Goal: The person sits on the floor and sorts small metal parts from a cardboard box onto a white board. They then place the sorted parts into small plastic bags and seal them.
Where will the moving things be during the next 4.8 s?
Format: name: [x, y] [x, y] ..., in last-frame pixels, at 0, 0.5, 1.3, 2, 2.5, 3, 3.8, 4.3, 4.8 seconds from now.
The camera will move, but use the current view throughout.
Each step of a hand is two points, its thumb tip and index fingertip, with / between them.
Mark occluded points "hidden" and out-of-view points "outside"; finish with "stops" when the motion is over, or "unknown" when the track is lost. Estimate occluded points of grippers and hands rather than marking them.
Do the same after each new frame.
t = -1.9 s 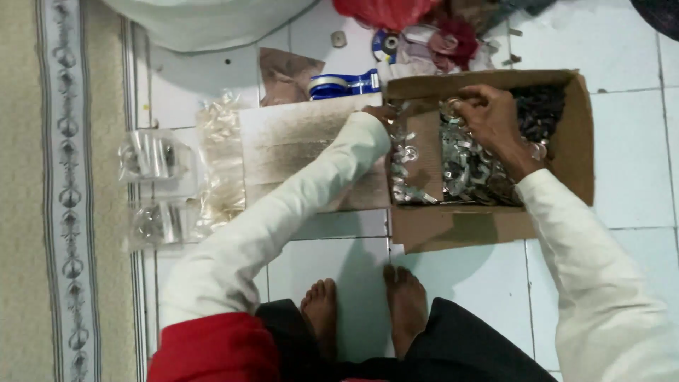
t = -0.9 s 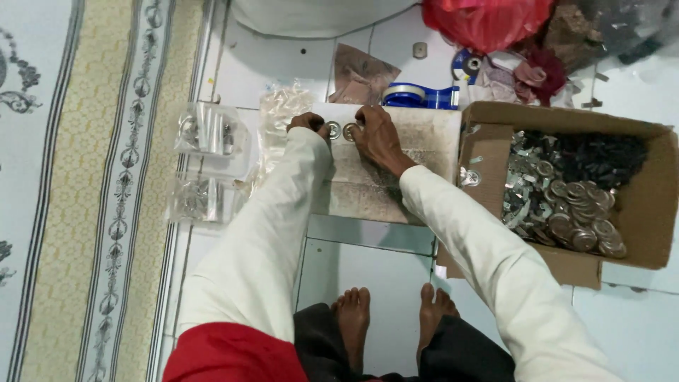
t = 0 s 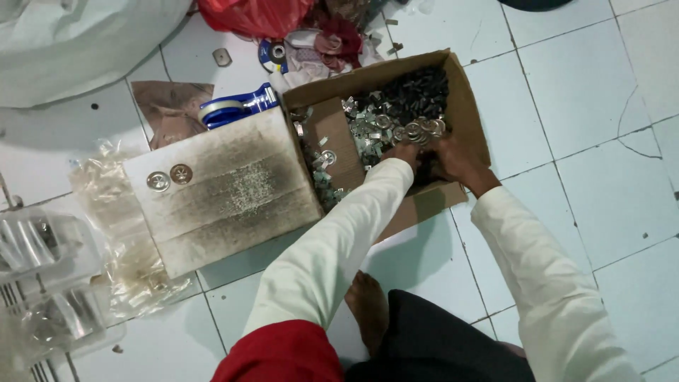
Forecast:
round silver metal disc: hidden hidden hidden [232, 148] [209, 155] stops
round silver metal disc: hidden hidden hidden [255, 144] [227, 145] [230, 153] stops
left hand: [416, 162]/[420, 151] [417, 161]/[415, 160] [422, 152]/[422, 150] [224, 145]/[224, 144] [208, 152]/[205, 148] [201, 143]/[195, 143] [409, 174]/[410, 174] [416, 171]/[416, 165] [394, 154]/[394, 164]
right hand: [426, 165]/[423, 151] [441, 161]/[434, 156] [442, 129]/[441, 122] [261, 140]/[251, 131] [228, 139]/[221, 134] [227, 133]/[227, 122] [435, 165]/[431, 150] [449, 149]/[445, 145] [419, 155]/[411, 146]

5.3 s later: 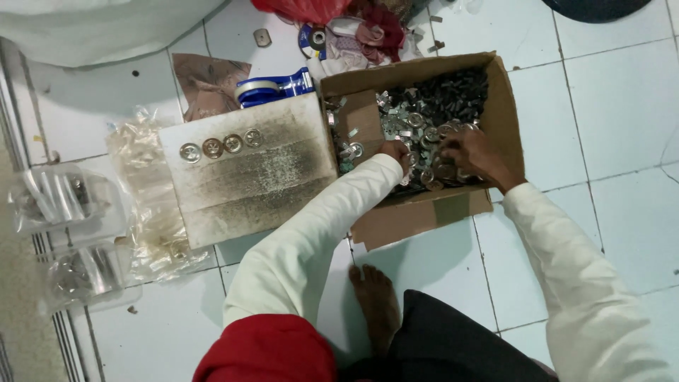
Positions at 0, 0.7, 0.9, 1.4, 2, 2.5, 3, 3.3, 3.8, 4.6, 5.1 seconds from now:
round silver metal disc: hidden [284, 123] [267, 127] [269, 128] [272, 142] stops
round silver metal disc: hidden [297, 122] [282, 125] [282, 124] [291, 134] stops
round silver metal disc: hidden hidden hidden hidden hidden hidden hidden hidden [397, 154] [195, 187] [206, 182]
round silver metal disc: hidden hidden hidden hidden hidden hidden hidden hidden [418, 114] [217, 180] [222, 177]
left hand: [414, 148]/[415, 151] [284, 122]/[280, 116] [265, 125]/[263, 120] [268, 126]/[264, 121] [382, 143]/[384, 137] [425, 177]/[426, 175] [422, 170]/[424, 166] [422, 165]/[425, 164] [393, 146]/[393, 143] [193, 184]/[192, 181] [203, 180]/[199, 177]
right hand: [442, 147]/[441, 141] [299, 118]/[295, 106] [285, 119]/[279, 110] [285, 119]/[283, 105] [420, 154]/[412, 143] [436, 180]/[431, 164] [447, 155]/[444, 149] [448, 153]/[447, 144] [419, 110]/[422, 104] [207, 180]/[207, 171] [218, 179]/[214, 171]

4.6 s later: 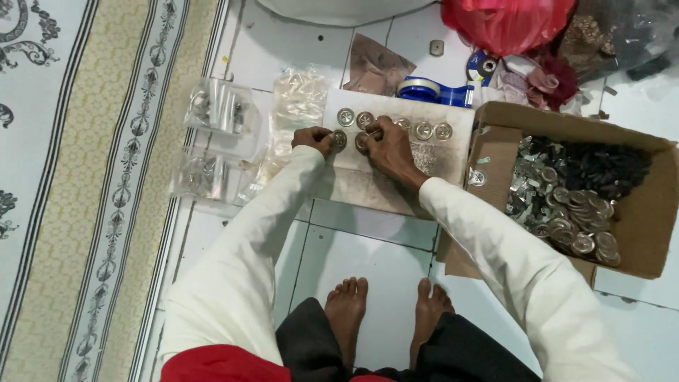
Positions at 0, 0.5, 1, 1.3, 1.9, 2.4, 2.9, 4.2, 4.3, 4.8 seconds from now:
round silver metal disc: hidden hidden hidden hidden hidden hidden [549, 229] [384, 152] stops
round silver metal disc: hidden hidden hidden hidden hidden hidden [593, 224] [404, 158] stops
left hand: [334, 137]/[332, 135] [340, 138]/[336, 135] [388, 135]/[387, 128] [514, 190]/[517, 185] [546, 235]/[542, 233] [554, 228]/[551, 228] [539, 228]/[545, 223] [379, 151]/[374, 147] [380, 151]/[375, 146] [391, 147]/[390, 143]
right hand: [365, 136]/[367, 129] [367, 140]/[368, 132] [448, 127]/[448, 119] [564, 199]/[566, 192] [564, 239]/[570, 226] [590, 222]/[582, 215] [593, 225]/[593, 215] [409, 155]/[410, 149] [408, 154]/[409, 148] [467, 144]/[472, 137]

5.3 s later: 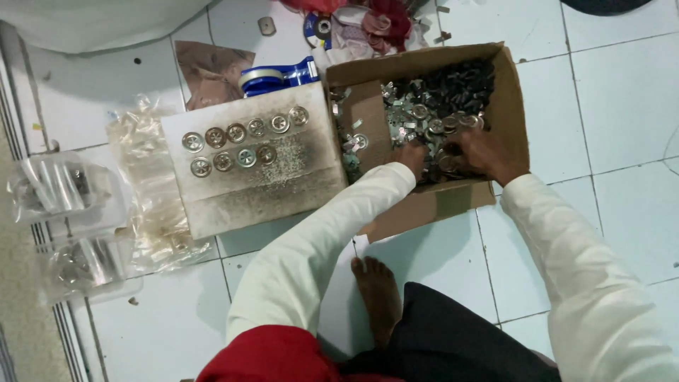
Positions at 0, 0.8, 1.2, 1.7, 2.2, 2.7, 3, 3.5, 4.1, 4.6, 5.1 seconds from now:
round silver metal disc: hidden hidden [469, 152] [473, 138] [444, 105] [306, 142] stops
left hand: [423, 161]/[420, 154] [441, 168]/[446, 151] [452, 162]/[450, 145] [449, 155]/[447, 164] [398, 130]/[400, 124] [287, 139]/[285, 131] [286, 137]/[286, 131] [346, 132]/[346, 125] [433, 160]/[437, 153] [437, 153]/[442, 151] [380, 128]/[384, 127]
right hand: [455, 148]/[451, 143] [462, 157]/[460, 148] [466, 153]/[469, 146] [471, 139]/[474, 136] [446, 105]/[448, 95] [311, 135]/[302, 129] [312, 132]/[306, 121] [417, 97]/[415, 91] [447, 158]/[449, 144] [470, 145]/[462, 134] [420, 99]/[422, 93]

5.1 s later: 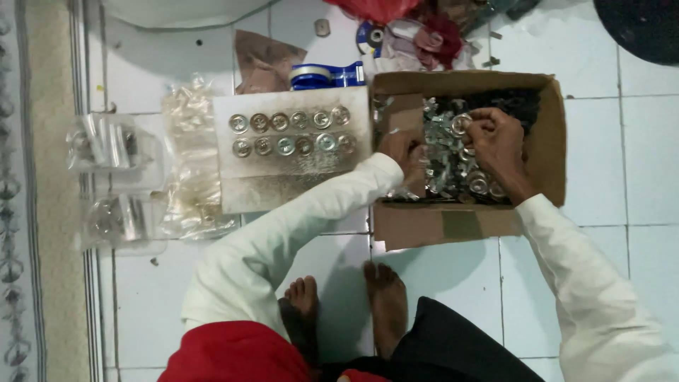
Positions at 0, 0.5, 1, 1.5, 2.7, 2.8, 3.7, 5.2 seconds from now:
round silver metal disc: [418, 155] [252, 167] [246, 168] [242, 171] stops
round silver metal disc: [462, 125] [290, 164] [264, 168] stops
round silver metal disc: hidden hidden hidden hidden hidden hidden [506, 146] [309, 168]
left hand: [419, 143]/[424, 142] [249, 162]/[247, 157] [243, 166]/[239, 160] [375, 154]/[378, 148] [480, 182]/[473, 185] [482, 183]/[475, 184] [466, 166]/[470, 162] [298, 162]/[296, 157]
right hand: [468, 121]/[470, 115] [289, 160]/[288, 148] [266, 170]/[265, 156] [457, 120]/[457, 111] [514, 184]/[510, 175] [514, 178]/[511, 170] [506, 141]/[514, 139] [343, 147]/[345, 135]

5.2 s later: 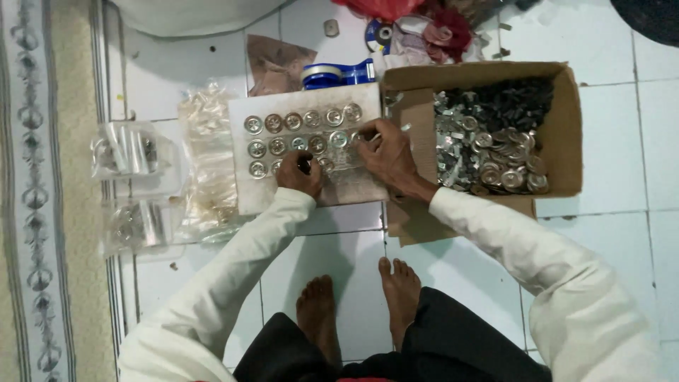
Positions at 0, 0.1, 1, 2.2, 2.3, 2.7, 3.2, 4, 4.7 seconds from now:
round silver metal disc: hidden hidden hidden [405, 163] [367, 175] [341, 164] [343, 163] [336, 171] [336, 171]
round silver metal disc: hidden hidden hidden [474, 130] [435, 139] [360, 163] [361, 163] [356, 169] [356, 169]
left hand: [312, 160]/[310, 156] [365, 160]/[364, 155] [497, 172]/[494, 164] [399, 160]/[398, 157] [362, 175]/[360, 174] [336, 164]/[334, 163] [337, 164]/[332, 157] [483, 185]/[486, 181] [502, 173]/[492, 178]
right hand: [358, 142]/[360, 130] [432, 119]/[434, 111] [519, 178]/[519, 157] [478, 130]/[482, 120] [441, 138]/[441, 127] [359, 161]/[356, 153] [363, 164]/[360, 147] [514, 173]/[510, 163] [521, 163]/[520, 159]

